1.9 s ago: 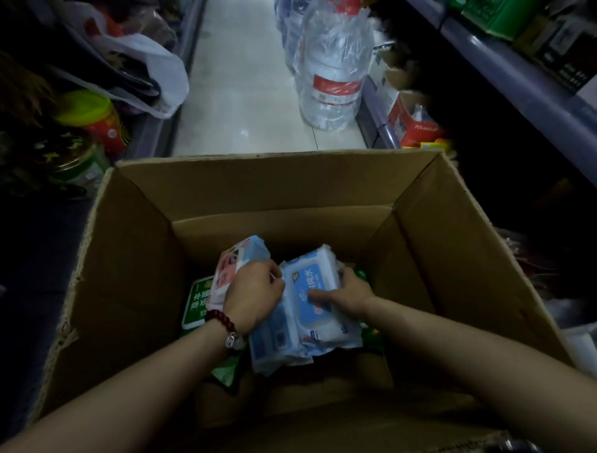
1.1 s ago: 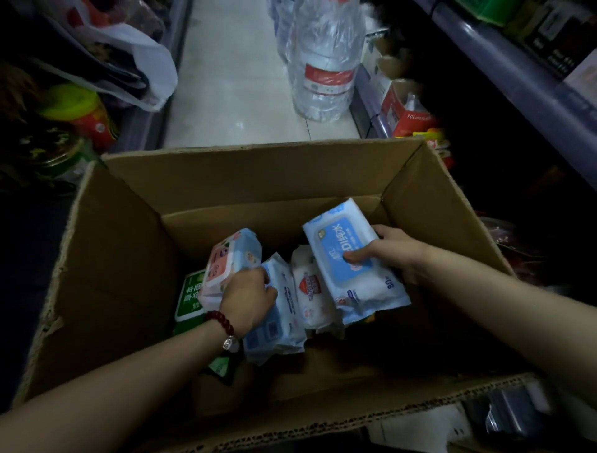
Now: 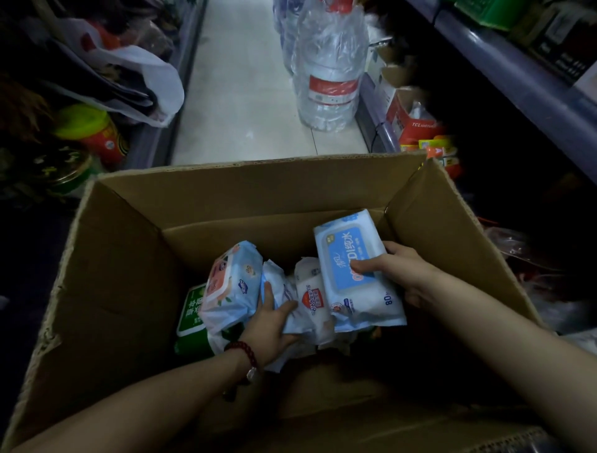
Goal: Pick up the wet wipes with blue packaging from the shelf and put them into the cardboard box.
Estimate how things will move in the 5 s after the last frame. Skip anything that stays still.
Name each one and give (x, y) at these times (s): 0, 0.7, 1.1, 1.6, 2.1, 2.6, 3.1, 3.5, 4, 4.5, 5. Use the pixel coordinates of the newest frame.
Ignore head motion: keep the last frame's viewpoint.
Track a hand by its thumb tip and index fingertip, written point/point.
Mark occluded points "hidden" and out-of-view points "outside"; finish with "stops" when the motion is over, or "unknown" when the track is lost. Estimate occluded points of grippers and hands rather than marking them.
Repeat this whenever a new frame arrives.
blue wet wipes pack: (358, 271) (361, 286) (345, 320) (353, 306) (355, 278) (331, 256) (334, 273) (332, 328) (337, 338) (354, 381) (336, 383)
blue wet wipes pack: (283, 304) (278, 263) (228, 255) (252, 249) (287, 270) (249, 264) (245, 281) (243, 313) (237, 292) (242, 294) (248, 286)
left hand: (306, 334)/(297, 297) (271, 237)/(275, 235) (212, 225)/(229, 217) (217, 226)/(237, 215) (265, 238)/(237, 259) (242, 254)/(256, 248) (248, 271)/(225, 255) (250, 302)/(241, 286) (241, 277)/(228, 261) (251, 282)/(230, 256) (248, 277)/(240, 257)
right hand: (351, 268)/(358, 252) (354, 286)/(358, 262) (344, 321)/(333, 284) (347, 301)/(346, 295) (343, 276)/(351, 261) (343, 257)/(334, 233) (341, 272)/(334, 251) (335, 321)/(329, 295) (340, 336)/(329, 304) (357, 371)/(327, 339) (350, 370)/(319, 350)

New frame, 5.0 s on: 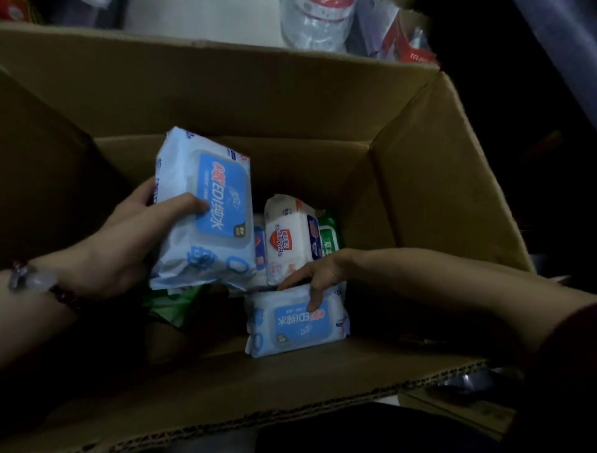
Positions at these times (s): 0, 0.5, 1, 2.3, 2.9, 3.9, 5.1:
blue wet wipes pack: (205, 211) (224, 244) (311, 314) (306, 307) stops
pink and light blue wipes pack: (116, 298) (116, 298) (116, 298) (116, 298) (116, 298) (141, 184) (256, 167)
green and white wipes pack: (160, 257) (160, 257) (160, 257) (160, 257) (160, 257) (160, 257) (166, 240)
left hand: (206, 201)/(197, 177) (233, 250)/(234, 199) (317, 318)/(332, 272) (188, 189)/(192, 191) (209, 192)/(211, 188) (151, 166)/(151, 157) (185, 242)/(164, 219)
right hand: (313, 308)/(283, 289) (327, 289)/(312, 286) (325, 173)/(315, 176) (269, 159)/(262, 164) (299, 185)/(297, 193) (176, 242)/(238, 204) (290, 228)/(328, 179)

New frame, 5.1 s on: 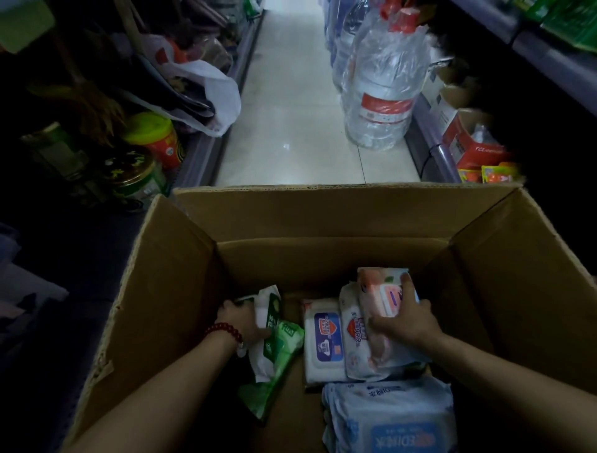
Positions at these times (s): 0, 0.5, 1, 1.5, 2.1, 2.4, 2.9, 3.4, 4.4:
pink and light blue wipes pack: (389, 313) (389, 312) (388, 311) (388, 309) (389, 311) (377, 311) (243, 357) (243, 373) (244, 358)
green and white wipes pack: (260, 329) (262, 333) (264, 332) (266, 331) (279, 354) (279, 349) (295, 378) stops
white wet wipes pack: (356, 334) (356, 334) (356, 334) (356, 334) (356, 334) (356, 334) (356, 334) (356, 334) (383, 350)
left hand: (272, 329)/(253, 304) (270, 335)/(242, 302) (281, 337)/(236, 298) (281, 339)/(231, 301) (285, 377)/(257, 306) (301, 351)/(259, 302) (236, 251)/(241, 255) (262, 274)/(261, 270) (266, 283)/(264, 277)
right hand: (371, 321)/(407, 271) (366, 316)/(407, 271) (362, 316)/(404, 271) (362, 319)/(402, 270) (364, 319)/(401, 272) (353, 317)/(389, 269) (222, 369)/(260, 299) (247, 385)/(260, 307) (329, 331)/(332, 309)

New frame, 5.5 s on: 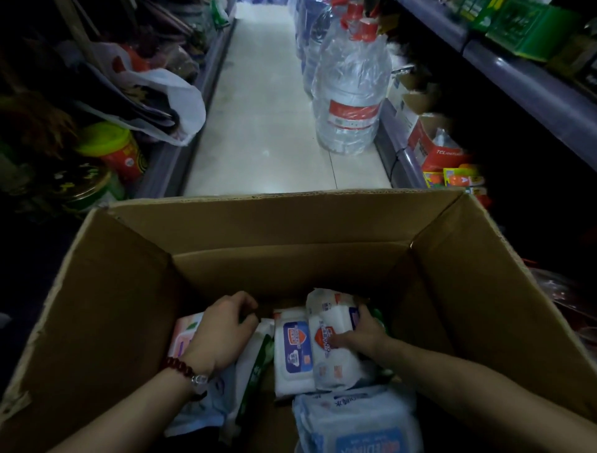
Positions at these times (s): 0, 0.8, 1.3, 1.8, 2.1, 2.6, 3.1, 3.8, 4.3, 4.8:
blue wet wipes pack: hidden hidden hidden hidden hidden (361, 451) (366, 445) (356, 428) (376, 419) (271, 330)
blue wet wipes pack: (359, 422) (359, 422) (358, 434) (355, 432) (356, 407) (411, 251) (447, 221) (422, 242) (420, 239) (441, 212)
white wet wipes pack: (340, 339) (300, 343) (304, 335) (304, 335) (304, 335) (304, 335) (304, 335) (304, 335) (304, 335) hidden
left hand: (256, 307)/(260, 295) (262, 315)/(262, 301) (266, 325)/(268, 312) (270, 323)/(273, 312) (259, 316)/(262, 305) (345, 376)/(345, 368) (405, 436)/(389, 376) outside/(357, 385) (384, 430)/(369, 371) (267, 288)/(259, 288)
right hand: (322, 345)/(352, 302) (317, 325)/(335, 296) (342, 431)/(334, 366) outside/(357, 399) (382, 437)/(349, 377) (426, 294)/(418, 270) (494, 268)/(458, 238) (465, 296)/(435, 265) (461, 295)/(438, 261) (546, 167)/(467, 181)

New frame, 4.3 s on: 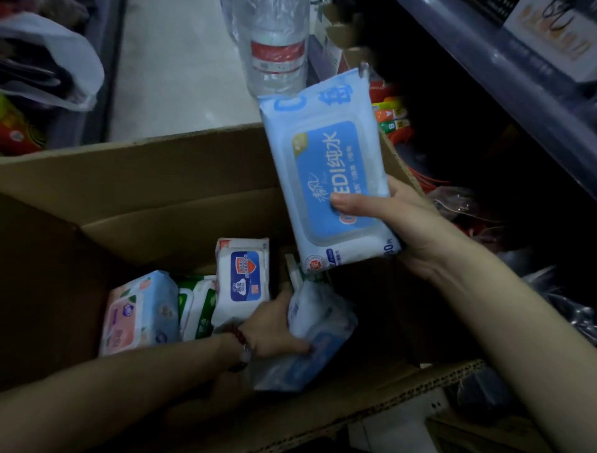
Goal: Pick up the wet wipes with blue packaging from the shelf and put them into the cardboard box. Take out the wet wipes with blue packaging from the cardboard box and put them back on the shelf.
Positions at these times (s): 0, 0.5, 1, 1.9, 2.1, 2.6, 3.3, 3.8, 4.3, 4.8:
blue wet wipes pack: (310, 338) (146, 268) hidden hidden hidden hidden hidden hidden hidden hidden
blue wet wipes pack: (329, 171) (288, 17) hidden hidden hidden hidden hidden hidden hidden hidden
left hand: (315, 344)/(303, 301) (126, 226)/(134, 233) unknown
right hand: (335, 208)/(327, 184) (286, 33)/(284, 80) unknown

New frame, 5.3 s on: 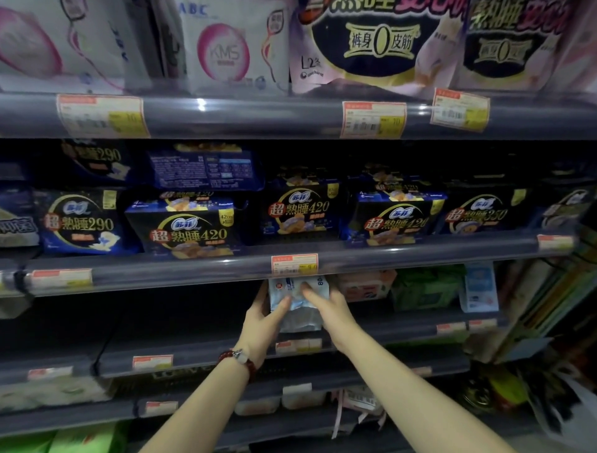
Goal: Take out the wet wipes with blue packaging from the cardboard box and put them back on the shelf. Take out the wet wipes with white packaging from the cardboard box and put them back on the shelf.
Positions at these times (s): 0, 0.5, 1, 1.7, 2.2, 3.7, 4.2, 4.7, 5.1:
left hand: (296, 298)/(286, 282) (298, 312)/(283, 290) (296, 313)/(277, 293) (448, 380)/(436, 378) outside outside outside outside outside
right hand: (296, 282)/(299, 283) (302, 300)/(306, 289) (308, 313)/(313, 291) (455, 389)/(455, 386) outside outside outside outside outside

